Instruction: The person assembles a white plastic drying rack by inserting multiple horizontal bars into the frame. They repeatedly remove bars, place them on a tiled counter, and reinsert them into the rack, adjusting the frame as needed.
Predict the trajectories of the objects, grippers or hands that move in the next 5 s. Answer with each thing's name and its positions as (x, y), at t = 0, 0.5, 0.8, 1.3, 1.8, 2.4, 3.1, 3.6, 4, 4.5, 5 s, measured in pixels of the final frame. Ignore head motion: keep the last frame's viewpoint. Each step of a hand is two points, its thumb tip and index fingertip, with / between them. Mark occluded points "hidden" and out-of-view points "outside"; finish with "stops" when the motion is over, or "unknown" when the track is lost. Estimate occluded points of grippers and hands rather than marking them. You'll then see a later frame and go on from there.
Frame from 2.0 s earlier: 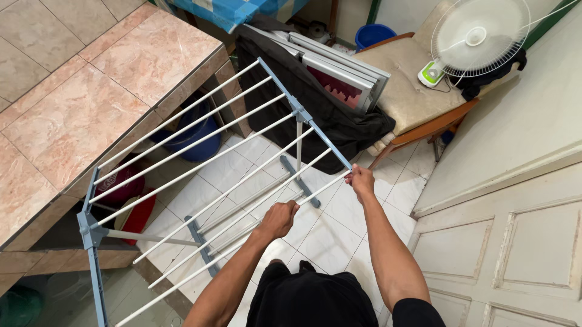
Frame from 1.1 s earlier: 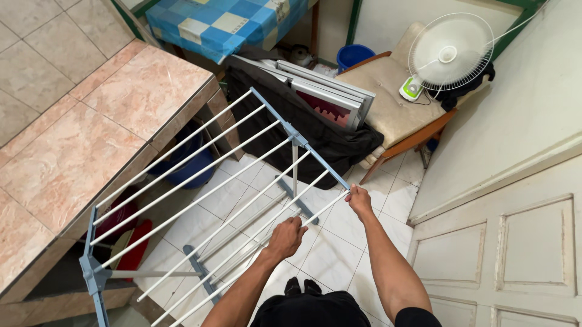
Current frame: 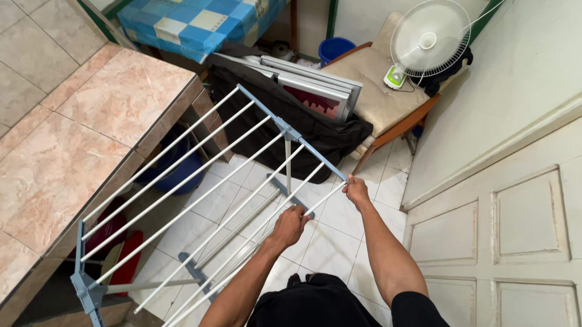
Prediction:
white plastic rack bar: (242, 266) (232, 268) (229, 266) (231, 273) (235, 269) (234, 271) (230, 267) (228, 270) (234, 275) (238, 278) (240, 281)
left hand: (308, 215)/(301, 216) (310, 213)/(305, 213) (309, 211)/(304, 210) (313, 207)/(307, 212) (318, 207)/(309, 204) (318, 205)/(310, 206) (315, 204)/(313, 205) (317, 203)/(315, 202) (321, 202)/(317, 202) (324, 203)/(319, 199) (328, 202)/(321, 197)

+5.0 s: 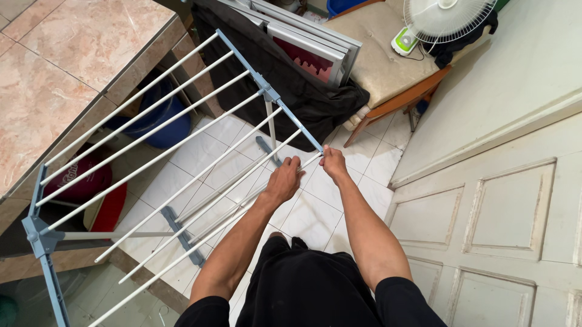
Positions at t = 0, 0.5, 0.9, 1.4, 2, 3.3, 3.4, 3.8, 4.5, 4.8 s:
white plastic rack bar: (202, 244) (201, 235) (192, 235) (199, 235) (209, 234) (214, 233) (216, 232) (202, 239) (199, 233) (163, 265)
white and blue drying rack: (160, 164) (159, 165) (159, 164) (161, 165) (162, 165) (165, 162) (165, 161) (166, 161) (180, 134) (180, 134)
left hand: (303, 173)/(296, 167) (300, 168)/(296, 168) (302, 167)/(298, 167) (304, 170)/(300, 168) (304, 163)/(305, 159) (277, 160)/(276, 156) (276, 160)/(275, 156) (273, 165)/(272, 164) (211, 230)/(208, 228) (135, 304)/(130, 298)
right hand: (326, 145)/(321, 158) (327, 146)/(322, 160) (328, 145)/(322, 157) (327, 146)/(322, 160) (329, 146)/(321, 158) (329, 139)/(320, 152) (325, 141)/(320, 153) (325, 139)/(333, 136) (304, 132)/(301, 129) (275, 150)/(276, 146)

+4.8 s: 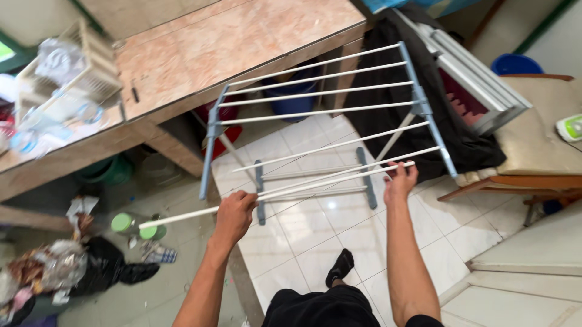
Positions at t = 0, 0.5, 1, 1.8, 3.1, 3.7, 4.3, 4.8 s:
white plastic rack bar: (277, 193) (262, 194) (215, 183) (180, 131) (173, 76) (199, 40) (215, 25) (216, 13)
left hand: (257, 203)/(257, 197) (218, 228)/(220, 224) (161, 218)/(163, 205) (128, 148)/(125, 142) (136, 66)/(140, 61) (173, 36)/(177, 31) (188, 24)/(194, 22) (191, 13)/(194, 12)
right hand: (402, 163)/(405, 160) (267, 191)/(268, 186) (234, 168)/(233, 164) (196, 116)/(200, 111) (188, 66)/(197, 64) (194, 26)/(208, 29) (207, 16)/(218, 12) (207, 9)/(215, 1)

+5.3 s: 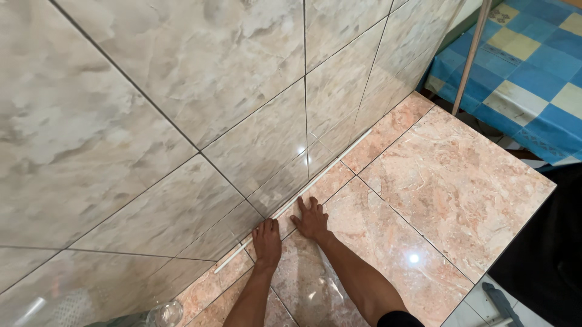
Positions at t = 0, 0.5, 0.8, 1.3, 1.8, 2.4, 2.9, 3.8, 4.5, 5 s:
white plastic rack bar: (295, 200) (298, 201) (298, 201) (298, 201) (298, 201) (298, 201) (340, 212) (341, 210) (333, 230) (327, 234)
left hand: (274, 231)/(275, 223) (280, 244)/(277, 229) (293, 264)/(290, 248) outside outside outside (279, 306)/(270, 280) (279, 301)/(269, 279) (296, 322)/(280, 294) outside
right hand: (291, 218)/(300, 197) (300, 235)/(310, 215) (308, 258)/(318, 241) outside outside outside (318, 271)/(324, 242) (317, 267)/(322, 243) (317, 294)/(321, 268) outside

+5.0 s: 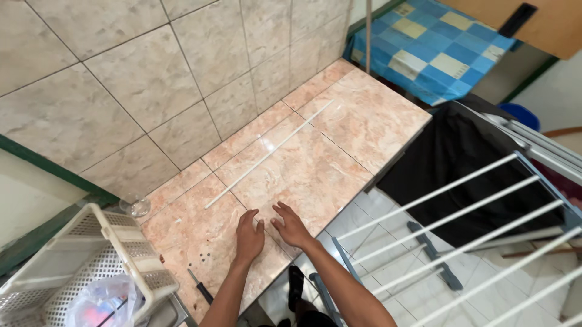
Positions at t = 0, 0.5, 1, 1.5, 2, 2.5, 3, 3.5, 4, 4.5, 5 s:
white and blue drying rack: (477, 250) (477, 250) (477, 250) (477, 250) (477, 250) (477, 250) (366, 255) (363, 249) stops
left hand: (261, 220)/(257, 209) (291, 258)/(291, 250) (397, 301)/(392, 294) outside/(484, 326) outside/(550, 323) (578, 323)/(562, 305) (560, 308)/(547, 296) outside/(574, 313) outside outside/(568, 316) (578, 302)/(563, 312)
right hand: (272, 220)/(273, 205) (317, 258)/(315, 246) (429, 312)/(422, 298) outside/(509, 318) (575, 289)/(564, 283) outside outside outside/(577, 255) outside stops

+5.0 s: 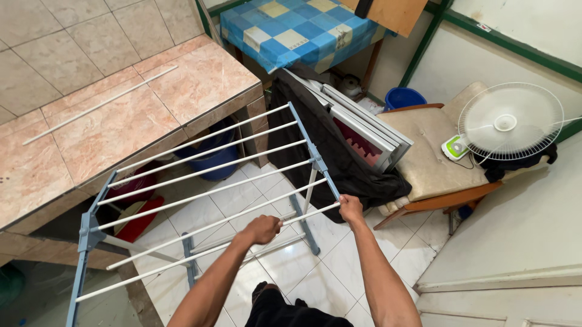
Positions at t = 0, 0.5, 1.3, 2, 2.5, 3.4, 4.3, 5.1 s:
white plastic rack bar: (208, 252) (201, 250) (202, 250) (201, 250) (214, 253) (197, 249) (198, 256) (192, 249)
left hand: (283, 221)/(277, 232) (287, 218)/(276, 231) (293, 220)/(281, 229) (297, 223)/(285, 223) (297, 216)/(285, 231) (297, 211)/(286, 224) stops

